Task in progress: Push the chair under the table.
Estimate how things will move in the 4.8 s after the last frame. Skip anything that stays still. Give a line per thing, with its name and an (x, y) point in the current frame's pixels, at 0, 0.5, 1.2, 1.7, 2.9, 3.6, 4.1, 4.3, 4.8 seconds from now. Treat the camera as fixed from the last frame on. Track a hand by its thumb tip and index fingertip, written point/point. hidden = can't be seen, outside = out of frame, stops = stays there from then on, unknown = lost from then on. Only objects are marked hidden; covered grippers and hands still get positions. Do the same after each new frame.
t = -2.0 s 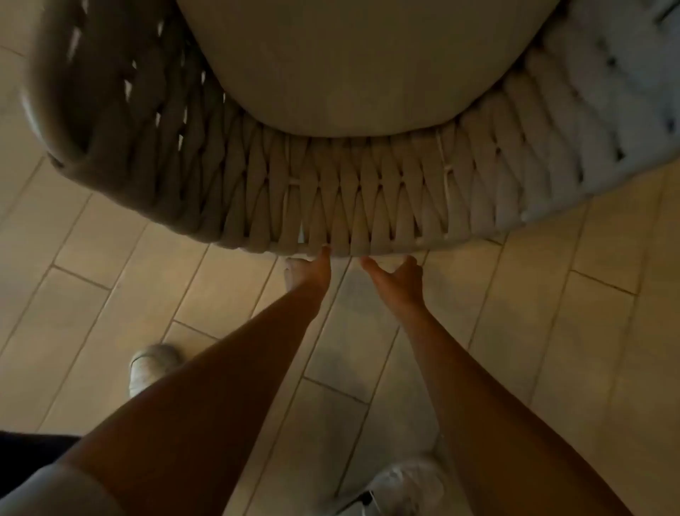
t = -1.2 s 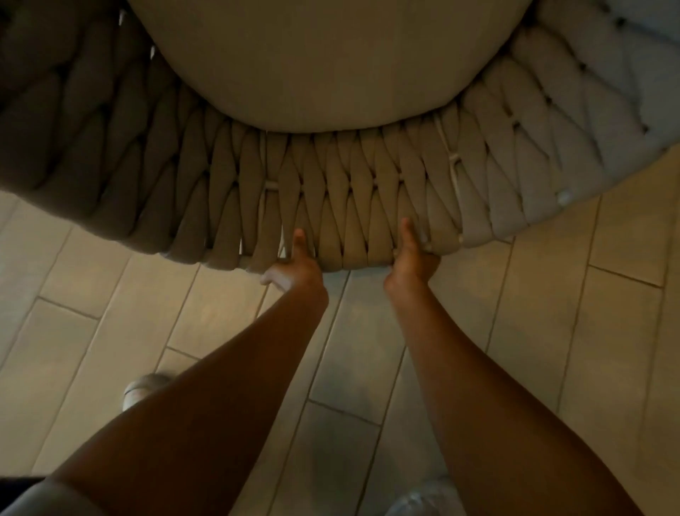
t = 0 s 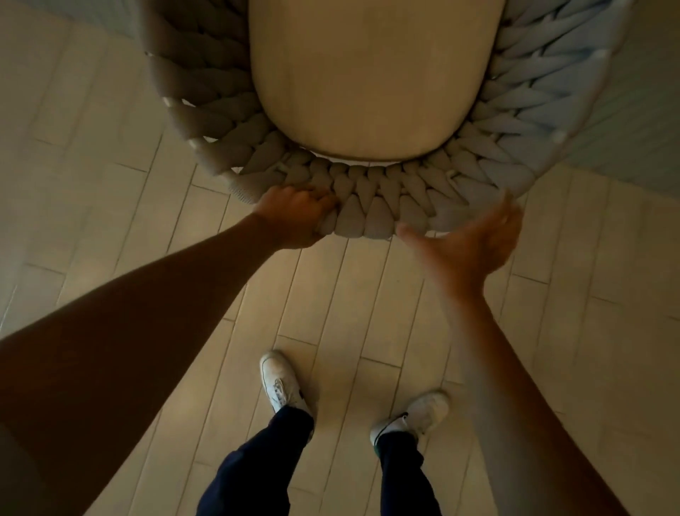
grey woven chair: (372, 101) (374, 12) outside outside outside outside outside outside outside
left hand: (328, 230)/(335, 196) (339, 97)/(342, 78) outside outside outside outside outside outside outside
right hand: (397, 225)/(490, 194) (373, 106)/(397, 87) outside outside outside outside outside outside outside

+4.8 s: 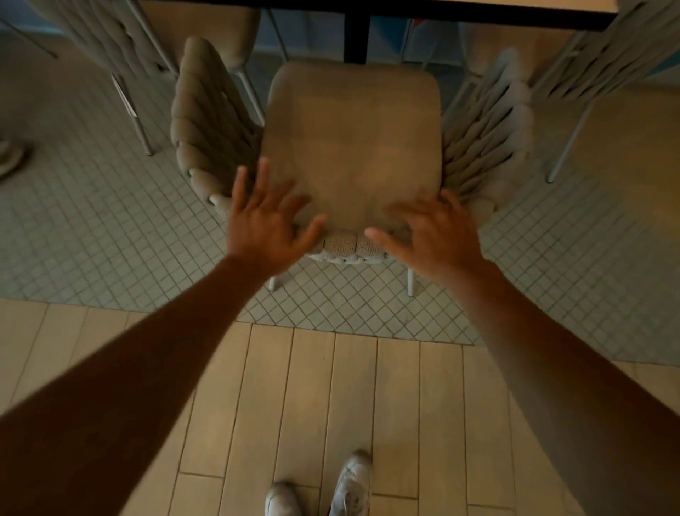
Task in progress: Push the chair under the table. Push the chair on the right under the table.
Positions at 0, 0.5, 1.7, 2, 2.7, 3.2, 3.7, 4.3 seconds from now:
grey woven chair: (352, 165) (346, 150) (430, 119) stops
left hand: (324, 216)/(307, 194) (325, 227)/(287, 208) (351, 198)/(328, 189) (520, 136)/(480, 111) outside outside outside outside
right hand: (369, 228)/(390, 208) (349, 222)/(401, 218) (432, 216)/(472, 186) (634, 165)/(665, 159) outside outside outside outside

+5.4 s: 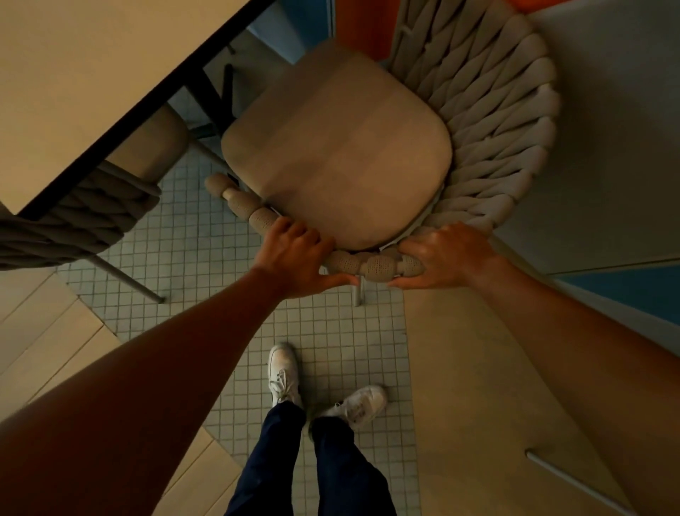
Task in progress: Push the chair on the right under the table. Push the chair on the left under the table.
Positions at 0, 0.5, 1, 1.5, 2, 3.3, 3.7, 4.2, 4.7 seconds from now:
grey woven chair: (367, 154) (356, 150) (355, 151) (349, 139) (348, 141) (354, 149) stops
left hand: (354, 281)/(319, 250) (349, 279)/(329, 243) (398, 284)/(364, 255) (385, 259)/(351, 236) (382, 263)/(348, 237) (327, 287)/(314, 238) (186, 323)/(183, 262) outside outside
right hand: (390, 279)/(408, 252) (418, 220)/(427, 217) (429, 272)/(440, 237) (418, 252)/(433, 227) (412, 254)/(424, 227) (337, 259)/(357, 221) (168, 313)/(230, 245) outside outside

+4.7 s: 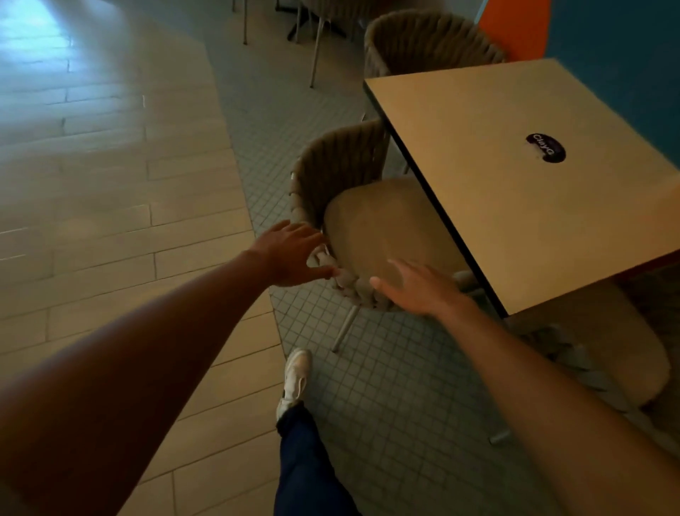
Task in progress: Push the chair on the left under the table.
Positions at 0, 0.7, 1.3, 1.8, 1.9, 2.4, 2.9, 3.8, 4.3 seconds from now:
grey woven chair: (430, 51) (430, 51) (430, 51) (430, 51) (430, 51) (430, 51) (416, 57) (424, 78) (427, 84)
left hand: (339, 270)/(328, 236) (315, 128)/(313, 118) (273, 55)/(283, 58) (300, 20)/(309, 25) (313, 12)/(320, 18) outside (380, 16)/(377, 15) (394, 27)/(393, 28) (397, 33)/(396, 33)
right hand: (373, 278)/(389, 258) (333, 147)/(353, 150) (293, 72)/(317, 97) (320, 34)/(331, 66) (334, 30)/(341, 58) (371, 12)/(367, 45) (375, 37)/(360, 54) (380, 56)/(377, 63) (383, 62)/(376, 69)

